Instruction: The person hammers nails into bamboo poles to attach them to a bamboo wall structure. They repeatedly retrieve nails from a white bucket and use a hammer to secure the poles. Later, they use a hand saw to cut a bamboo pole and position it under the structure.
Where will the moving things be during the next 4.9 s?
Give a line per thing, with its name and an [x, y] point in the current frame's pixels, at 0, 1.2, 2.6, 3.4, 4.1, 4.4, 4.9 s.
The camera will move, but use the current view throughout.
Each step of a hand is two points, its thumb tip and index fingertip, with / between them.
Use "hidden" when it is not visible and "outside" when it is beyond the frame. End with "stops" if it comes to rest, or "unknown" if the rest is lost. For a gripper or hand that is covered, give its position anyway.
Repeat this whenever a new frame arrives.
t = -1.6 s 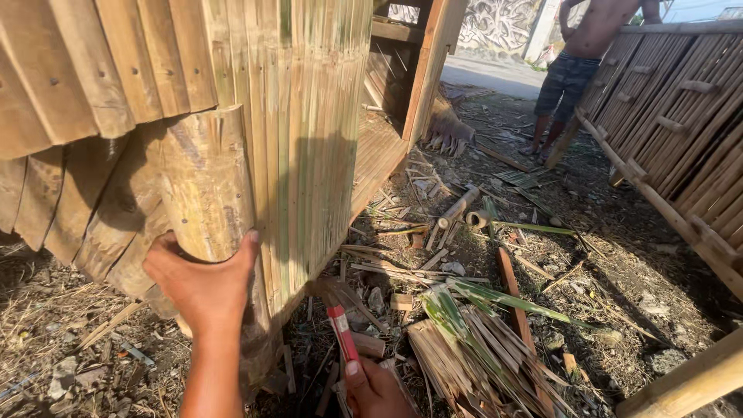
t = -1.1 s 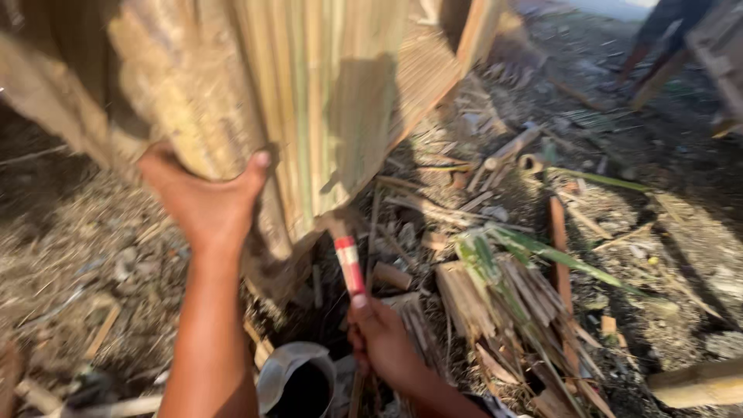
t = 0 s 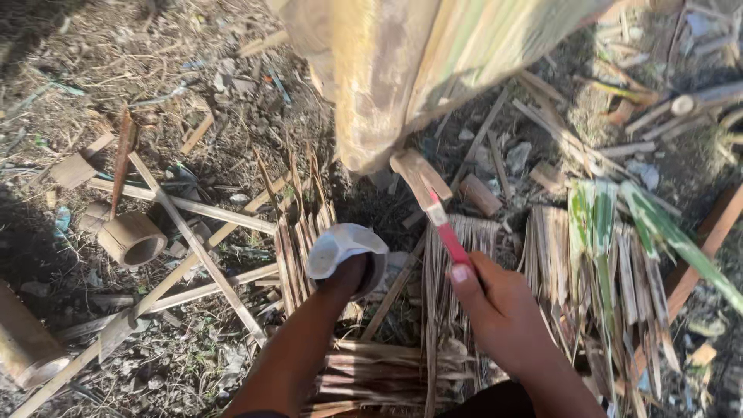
red-handled claw hammer: [441, 223] [420, 121] [158, 297] [313, 305] [291, 97] [298, 108] [332, 83]
left hand: [362, 269]/[360, 266] [301, 47]/[300, 31] [344, 103]/[305, 76] [354, 112]/[299, 77] [326, 96]/[295, 74] [330, 101]/[290, 69] [338, 116]/[278, 77]
right hand: [456, 267]/[462, 286] [404, 213]/[436, 200] [165, 241]/[166, 233] [326, 167]/[351, 159] [298, 165]/[304, 169] [295, 192]/[309, 187] [349, 138]/[385, 132]

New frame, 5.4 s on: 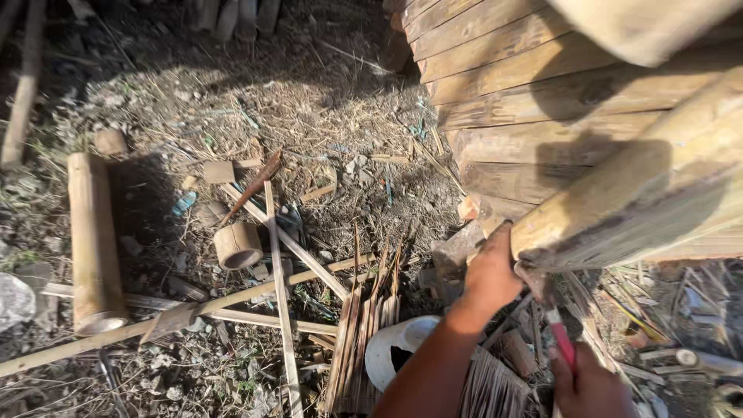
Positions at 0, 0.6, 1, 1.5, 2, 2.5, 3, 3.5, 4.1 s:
red-handled claw hammer: [555, 323] [509, 373] [500, 375] [506, 377] [476, 396] [445, 365] hidden hidden hidden
white plastic nail bucket: [397, 351] [397, 351] [397, 351] [397, 351] [424, 359] [411, 359] [398, 353] outside outside
left hand: [523, 264]/[501, 222] [480, 339]/[460, 325] [480, 338]/[464, 328] [476, 334]/[466, 328] [469, 324]/[465, 314] [451, 372]/[431, 340] [448, 404]/[437, 383] outside unknown
right hand: [556, 357]/[571, 354] [518, 399]/[519, 397] [511, 403]/[515, 408] [525, 417]/outside outside [476, 400]/[469, 389] [469, 387]/[470, 373] outside unknown

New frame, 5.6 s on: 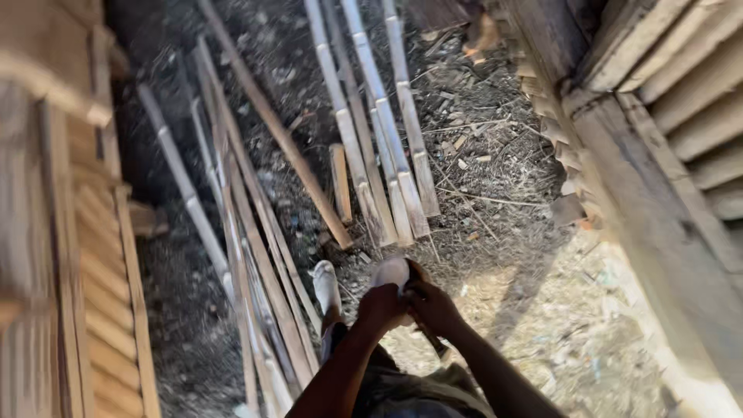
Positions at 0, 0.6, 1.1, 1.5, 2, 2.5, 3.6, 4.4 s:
red-handled claw hammer: [430, 337] [401, 282] [386, 280] [386, 280] [386, 280] [386, 280] [386, 280] hidden
white plastic nail bucket: [391, 279] [386, 253] [387, 274] [391, 267] stops
long split bamboo slat: [382, 110] [382, 110] [382, 110] [409, 143] [415, 172] [422, 176] [484, 182] [484, 182]
left hand: [410, 302]/[397, 300] [388, 262]/[385, 268] [378, 259]/[374, 260] [402, 225]/[399, 225] [414, 209]/[417, 209] [434, 230]/[435, 227] [410, 235]/[411, 236] [392, 241]/[393, 241]
right hand: [411, 297]/[408, 298] [409, 254]/[408, 254] [409, 226]/[423, 212] [421, 230]/[426, 212] [439, 246]/[438, 241] [432, 252]/[452, 245] [426, 236]/[433, 227] [393, 236]/[400, 220]

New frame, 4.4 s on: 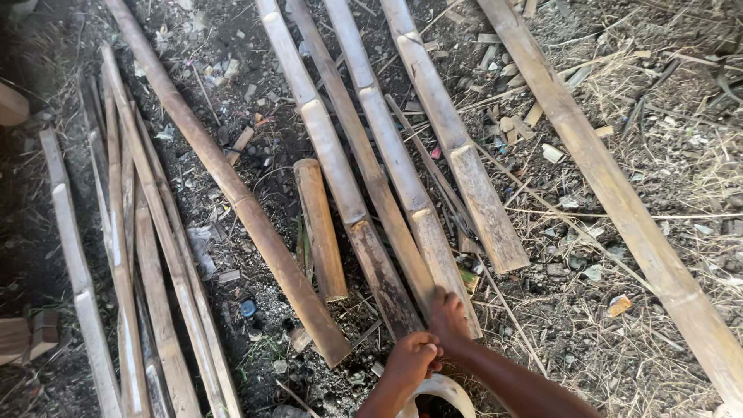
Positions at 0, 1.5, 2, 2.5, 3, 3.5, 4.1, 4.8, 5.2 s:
long split bamboo slat: [366, 157] [410, 156] [498, 183] [610, 214] [609, 155] [603, 166] [577, 147] stops
left hand: [432, 349]/[437, 346] [470, 294]/[477, 291] [592, 374]/[592, 347] outside outside/[605, 417] [595, 412]/[600, 408] [521, 354]/[527, 354] [279, 302]/[333, 286] outside
right hand: [435, 331]/[443, 291] [524, 400]/[551, 365] unknown

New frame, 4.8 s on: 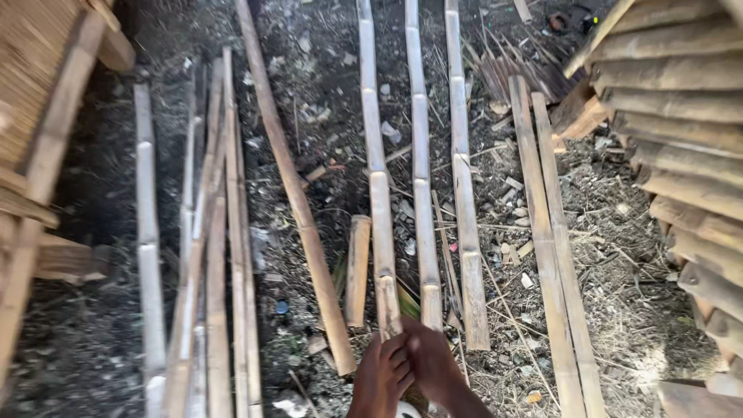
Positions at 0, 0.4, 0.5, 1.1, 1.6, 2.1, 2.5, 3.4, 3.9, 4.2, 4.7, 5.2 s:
hand saw: [562, 21] [562, 21] [562, 21] [562, 21] [562, 21] [562, 21] [562, 21] outside outside outside outside outside
left hand: [377, 336]/[404, 336] [243, 376]/[235, 359] [218, 375]/[217, 357] outside outside outside outside outside outside outside outside outside
right hand: [413, 342]/[410, 325] [345, 335]/[318, 321] [343, 304]/[322, 298] outside outside outside outside outside outside outside outside outside

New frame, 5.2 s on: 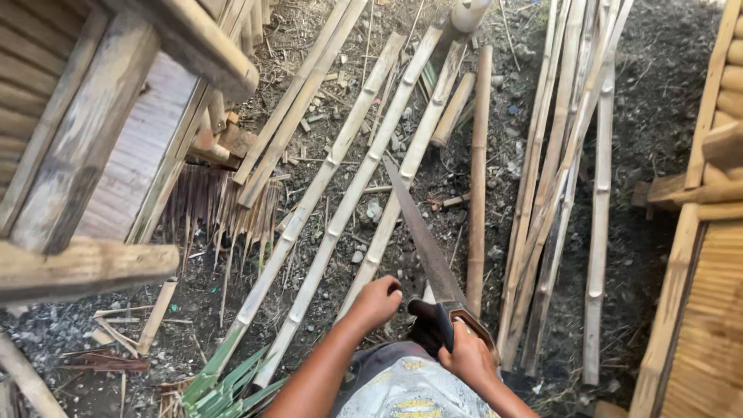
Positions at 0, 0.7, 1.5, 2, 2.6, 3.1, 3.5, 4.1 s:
long split bamboo slat: [302, 102] [302, 102] [302, 102] [302, 102] [302, 102] [327, 46] [312, 79] [295, 3]
hand saw: [432, 258] [471, 98] [473, 18] [431, 24] [385, 94] [381, 85] stops
left hand: [399, 291]/[397, 283] [434, 139]/[430, 138] [483, 24]/[475, 30] [460, 23]/[453, 33] [314, 107]/[296, 91] [309, 85]/[299, 77] [300, 91]/[286, 90] [276, 77]/[265, 83]
right hand: [443, 346]/[455, 330] [469, 172]/[485, 155] [535, 31]/[528, 23] [478, 29]/[477, 24] [412, 91]/[407, 84] [317, 33]/[325, 38] [329, 24]/[332, 29] outside

